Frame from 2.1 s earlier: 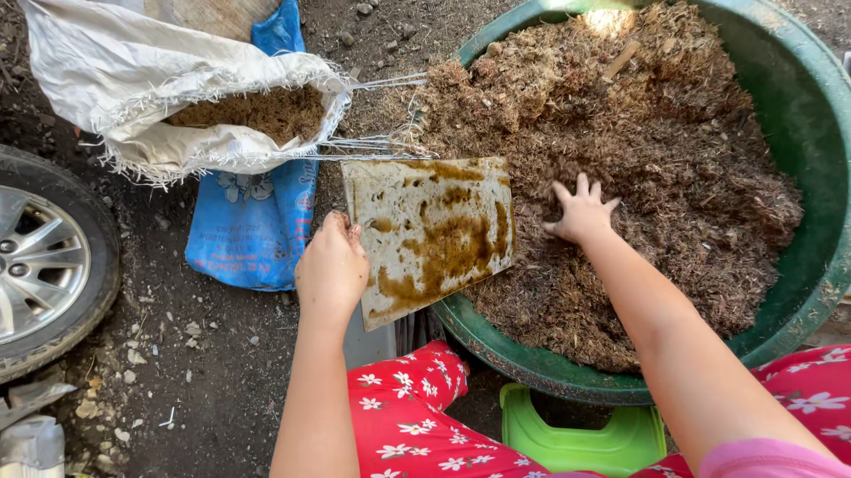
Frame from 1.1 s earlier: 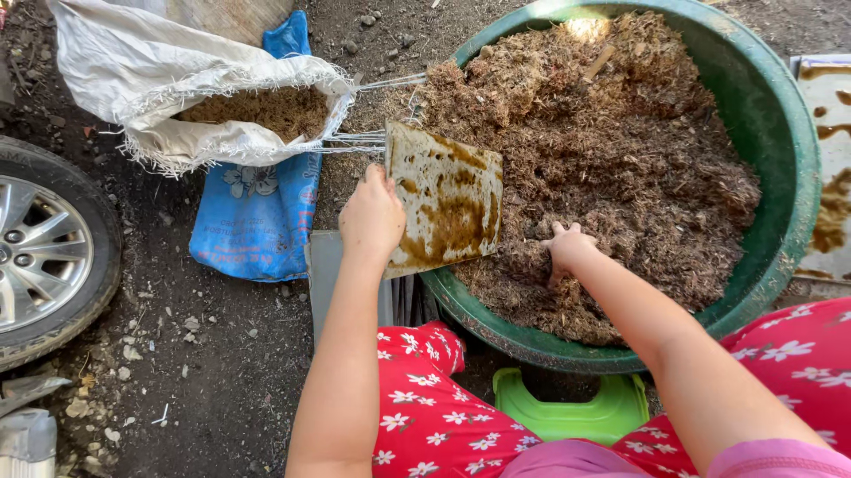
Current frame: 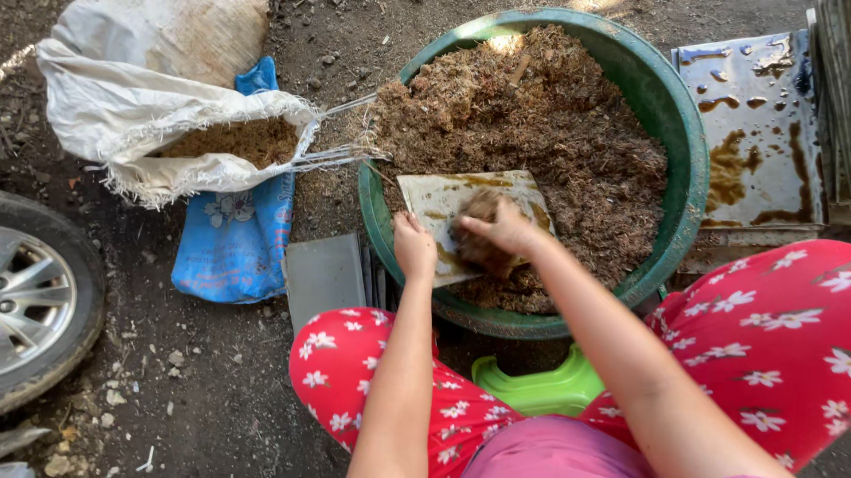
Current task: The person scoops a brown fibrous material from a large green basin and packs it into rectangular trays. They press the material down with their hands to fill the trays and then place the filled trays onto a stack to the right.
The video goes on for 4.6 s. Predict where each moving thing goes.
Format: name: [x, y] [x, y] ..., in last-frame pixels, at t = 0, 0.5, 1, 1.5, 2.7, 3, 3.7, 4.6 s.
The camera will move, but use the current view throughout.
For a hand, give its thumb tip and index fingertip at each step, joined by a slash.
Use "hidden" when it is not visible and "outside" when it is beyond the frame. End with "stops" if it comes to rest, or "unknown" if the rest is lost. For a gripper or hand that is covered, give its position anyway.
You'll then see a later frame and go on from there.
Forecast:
stained translucent rectangular sheet: [468, 223] [472, 237] [481, 219] [424, 176] [396, 165] [407, 174] [466, 186] [409, 170]
handful of brown fibre: [481, 223] [507, 203] hidden hidden hidden hidden hidden hidden
left hand: [411, 214]/[412, 219] [418, 236]/[417, 239] [437, 205]/[429, 211] [382, 171]/[368, 171] [360, 159]/[348, 162] [365, 162]/[352, 162] [420, 166]/[413, 172] [359, 156]/[348, 161]
right hand: [465, 226]/[486, 203] [504, 216]/[510, 204] [600, 185]/[613, 167] [614, 208]/[646, 202] [580, 196]/[592, 195] [603, 233]/[632, 226] [545, 253]/[586, 238] [538, 239]/[571, 246]

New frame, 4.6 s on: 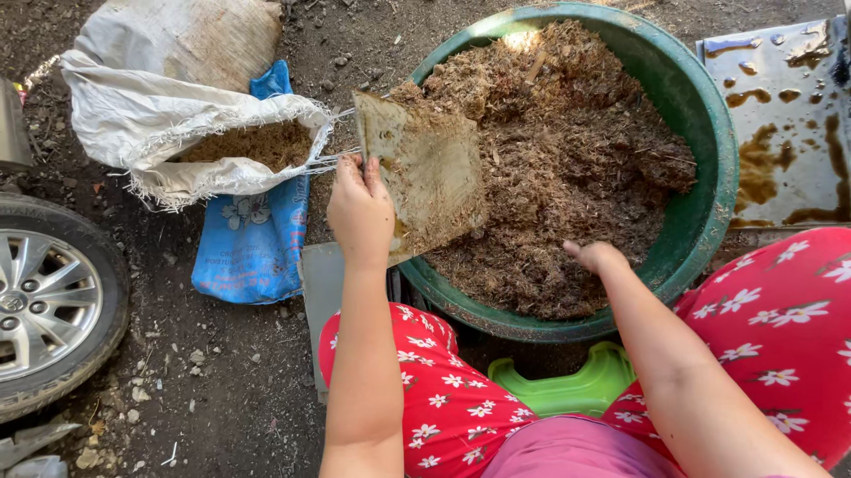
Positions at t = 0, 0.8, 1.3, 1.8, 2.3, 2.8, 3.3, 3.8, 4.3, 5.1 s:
stained translucent rectangular sheet: [423, 173] [459, 182] [480, 193] [484, 217] [492, 205] [498, 201] [496, 192] [498, 187] [496, 190] [497, 197]
handful of brown fibre: [580, 268] [541, 267] [467, 166] [537, 182] [495, 151] [500, 146] [504, 157] [503, 151] [495, 191] [495, 235]
left hand: [372, 160]/[362, 164] [403, 163]/[395, 167] [419, 178]/[409, 173] [436, 206]/[425, 198] [449, 196]/[440, 184] [452, 183]/[445, 176] [440, 168]/[437, 165] [446, 168]/[438, 161] [436, 164]/[438, 165] [437, 176]/[434, 172]
right hand: [555, 238]/[589, 245] [544, 282]/[555, 257] [442, 186]/[477, 146] [523, 181]/[534, 178] [491, 158]/[496, 153] [490, 151]/[494, 146] [491, 156]/[500, 148] [486, 156]/[497, 146] [483, 198]/[485, 185] [475, 242]/[474, 230]

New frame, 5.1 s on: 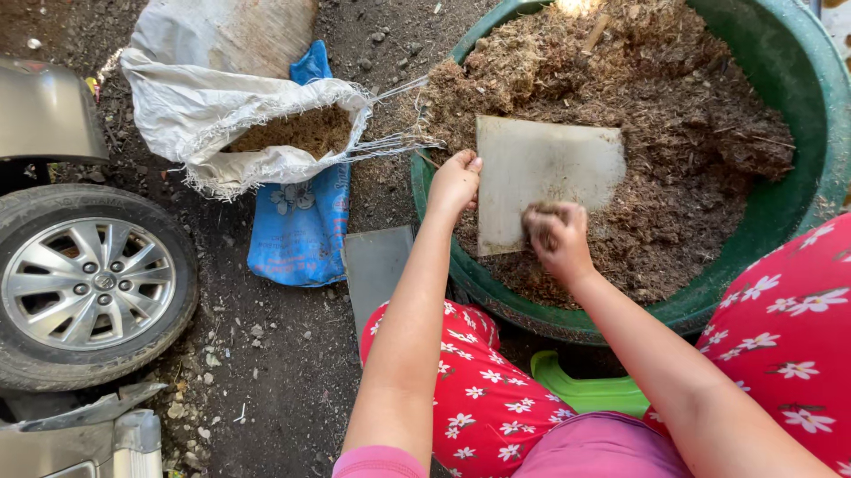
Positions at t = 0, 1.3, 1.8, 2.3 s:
stained translucent rectangular sheet: [547, 181] [539, 185] [538, 189] [533, 201]
handful of brown fibre: [544, 223] [528, 230] [578, 219] [619, 207]
left hand: [481, 160]/[477, 154] [465, 154]/[462, 150] [463, 163]/[468, 164] [477, 182]/[472, 187]
right hand: [521, 231]/[520, 218] [513, 239]/[510, 223] [550, 209]/[558, 212] [591, 197]/[600, 193]

